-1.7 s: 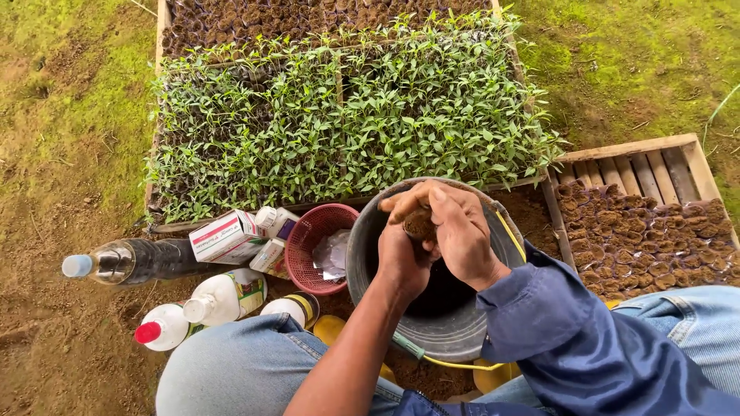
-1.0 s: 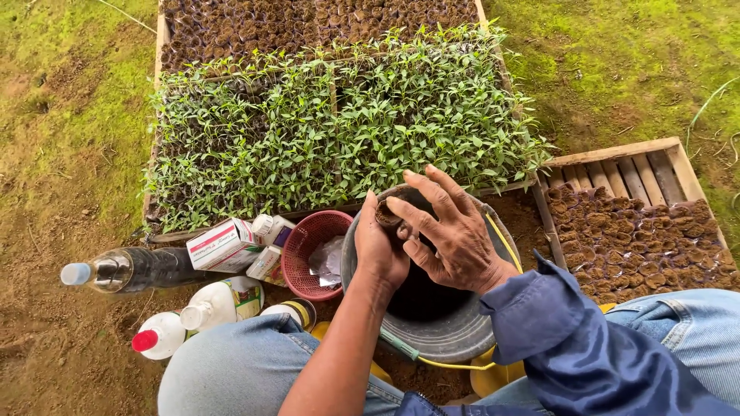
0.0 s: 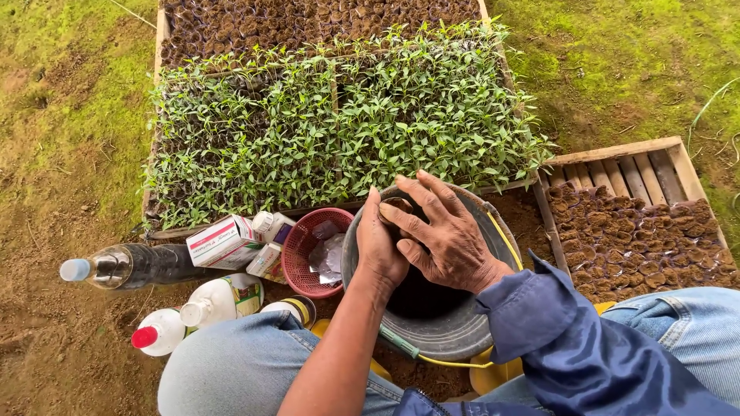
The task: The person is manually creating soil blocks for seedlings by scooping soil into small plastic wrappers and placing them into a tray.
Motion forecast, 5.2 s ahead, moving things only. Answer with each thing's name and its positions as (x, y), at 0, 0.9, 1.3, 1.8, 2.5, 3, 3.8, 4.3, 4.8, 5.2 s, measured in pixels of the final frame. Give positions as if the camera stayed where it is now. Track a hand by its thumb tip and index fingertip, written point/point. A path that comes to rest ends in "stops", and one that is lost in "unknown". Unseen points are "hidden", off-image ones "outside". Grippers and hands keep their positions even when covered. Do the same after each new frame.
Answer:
small plastic soil wrapper: (394, 213) (394, 210) (404, 210) (439, 212) (590, 151) hidden hidden hidden hidden hidden
left hand: (379, 187)/(402, 198) (376, 196)/(397, 190) (363, 199)/(412, 183) (398, 196)/(450, 190) (431, 198)/(448, 201) (431, 194)/(443, 197) (436, 195)/(444, 197) (400, 194)/(389, 175) (355, 226)/(352, 212) (358, 220)/(359, 207)
right hand: (398, 240)/(380, 207) (396, 222)/(405, 194) (400, 230)/(410, 196) (437, 219)/(436, 199) (586, 159)/(581, 154) (558, 180)/(557, 181) (558, 179)/(554, 182) (518, 146)/(527, 153) (406, 271)/(402, 271) (398, 269)/(401, 268)

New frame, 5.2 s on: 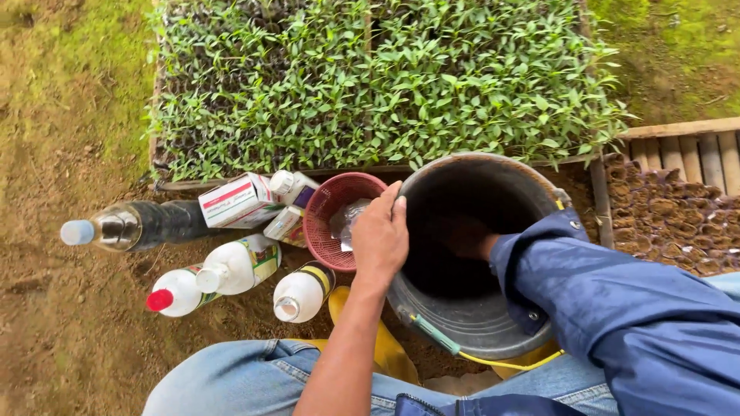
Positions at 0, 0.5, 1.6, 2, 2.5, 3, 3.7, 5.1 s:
small plastic soil wrapper: hidden hidden hidden hidden hidden (341, 207) (342, 189) (449, 204)
left hand: (402, 199)/(403, 182) (398, 199)/(400, 188) (357, 222)/(359, 225) (360, 219)/(362, 216) (352, 211)/(354, 214) (333, 220)/(340, 230) (343, 201)/(351, 200) (433, 183)/(432, 184)
right hand: (431, 245)/(432, 242) (477, 256)/(480, 258) (457, 244)/(456, 247) (460, 242)/(456, 243) (459, 237)/(455, 237) (466, 248)/(468, 249) (466, 239)/(471, 236) (452, 169)/(432, 183)

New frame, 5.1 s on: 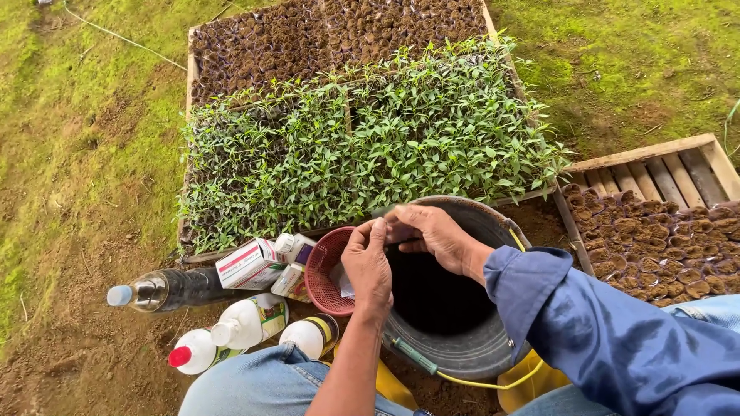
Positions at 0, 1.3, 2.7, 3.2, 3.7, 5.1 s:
small plastic soil wrapper: (399, 232) (395, 236) (393, 219) (394, 215) (386, 210) (416, 244)
left hand: (382, 217)/(383, 218) (380, 215)/(386, 228) (379, 209)/(394, 221) (380, 211)/(397, 212) (370, 214)/(383, 208) (410, 268)/(420, 247)
right hand: (395, 204)/(385, 218) (392, 215)/(396, 227) (402, 209)/(403, 222) (406, 204)/(404, 217) (426, 258)/(433, 261) (439, 238)/(439, 252)

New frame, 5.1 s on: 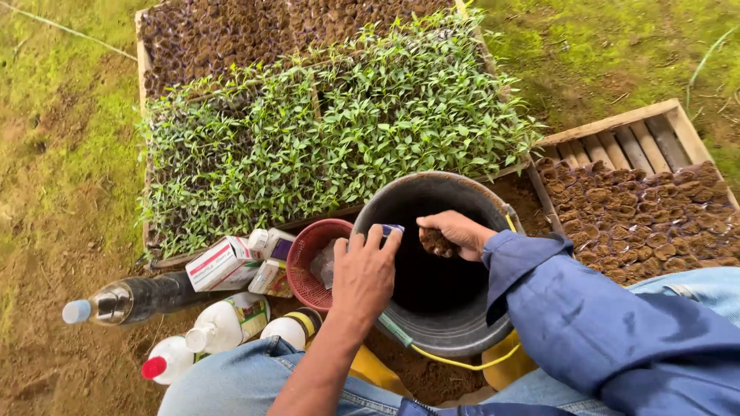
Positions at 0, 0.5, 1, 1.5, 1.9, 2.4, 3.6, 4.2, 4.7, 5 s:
small plastic soil wrapper: (392, 231) (416, 242) (412, 241) (411, 240) (407, 239) (397, 231) (377, 242) (390, 238) (401, 239) (401, 240)
left hand: (387, 257)/(396, 234) (415, 259)/(418, 251) (414, 257)/(417, 253) (414, 256)/(417, 250) (411, 253)/(415, 247) (404, 247)/(402, 239) (381, 261)/(386, 246) (387, 256)/(395, 243) (400, 264)/(413, 248) (402, 261)/(412, 247)
right hand: (417, 223)/(418, 237) (422, 173)/(422, 199) (413, 172)/(417, 207) (412, 177)/(416, 214) (410, 191)/(407, 223) (412, 218)/(395, 230) (399, 300)/(393, 291) (408, 227)/(420, 245) (414, 164)/(416, 198) (404, 178)/(410, 214)

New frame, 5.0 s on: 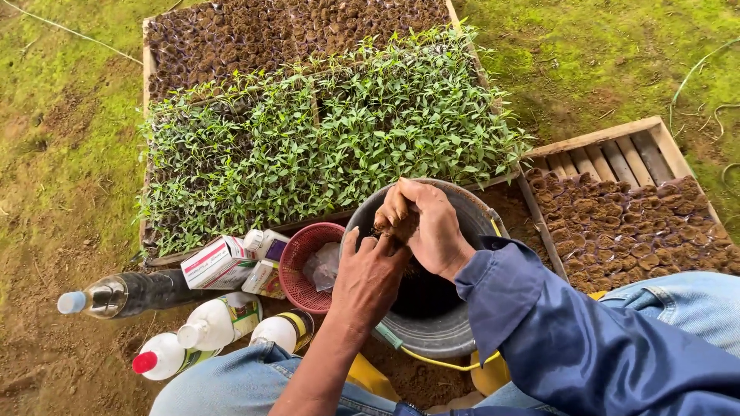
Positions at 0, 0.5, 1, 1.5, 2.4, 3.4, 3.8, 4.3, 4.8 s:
small plastic soil wrapper: (397, 243) (391, 232) (387, 233) (388, 225) (397, 149) (513, 28) outside (526, 2) (533, 9)
left hand: (397, 263)/(407, 250) (383, 253)/(397, 239) (384, 252)/(390, 237) (383, 242)/(391, 224) (489, 242)/(464, 220) outside outside outside outside
right hand: (401, 181)/(405, 215) (406, 207)/(380, 221) (401, 217)/(380, 229) (377, 238)/(359, 225) (399, 159)/(389, 143) (513, 52)/(511, 20) outside (524, 29)/outside (522, 33)/outside

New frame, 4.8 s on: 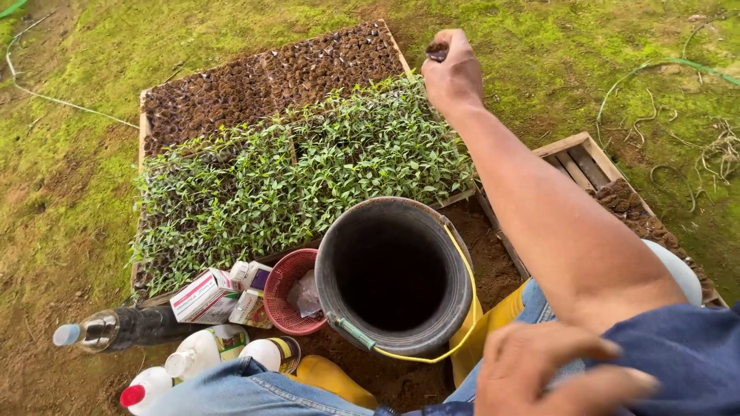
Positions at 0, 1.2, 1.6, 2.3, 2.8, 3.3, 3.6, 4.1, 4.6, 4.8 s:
small plastic soil wrapper: (437, 52) (380, 85) (379, 94) (345, 177) (346, 212) (332, 213) (333, 219) stops
left hand: (633, 378)/(648, 363) (633, 378)/(711, 361) (244, 249)/(228, 229) (320, 195)/(368, 190) (314, 204)/(349, 187) (305, 196)/(345, 202) (310, 196)/(336, 214) stops
right hand: (433, 69)/(433, 44) (371, 101)/(370, 72) (368, 111)/(359, 89) (333, 190)/(320, 173) (332, 220)/(329, 206) (334, 191)/(314, 161) (338, 203)/(304, 189) (337, 200)/(300, 194) (342, 190)/(298, 183) (340, 192)/(297, 186)

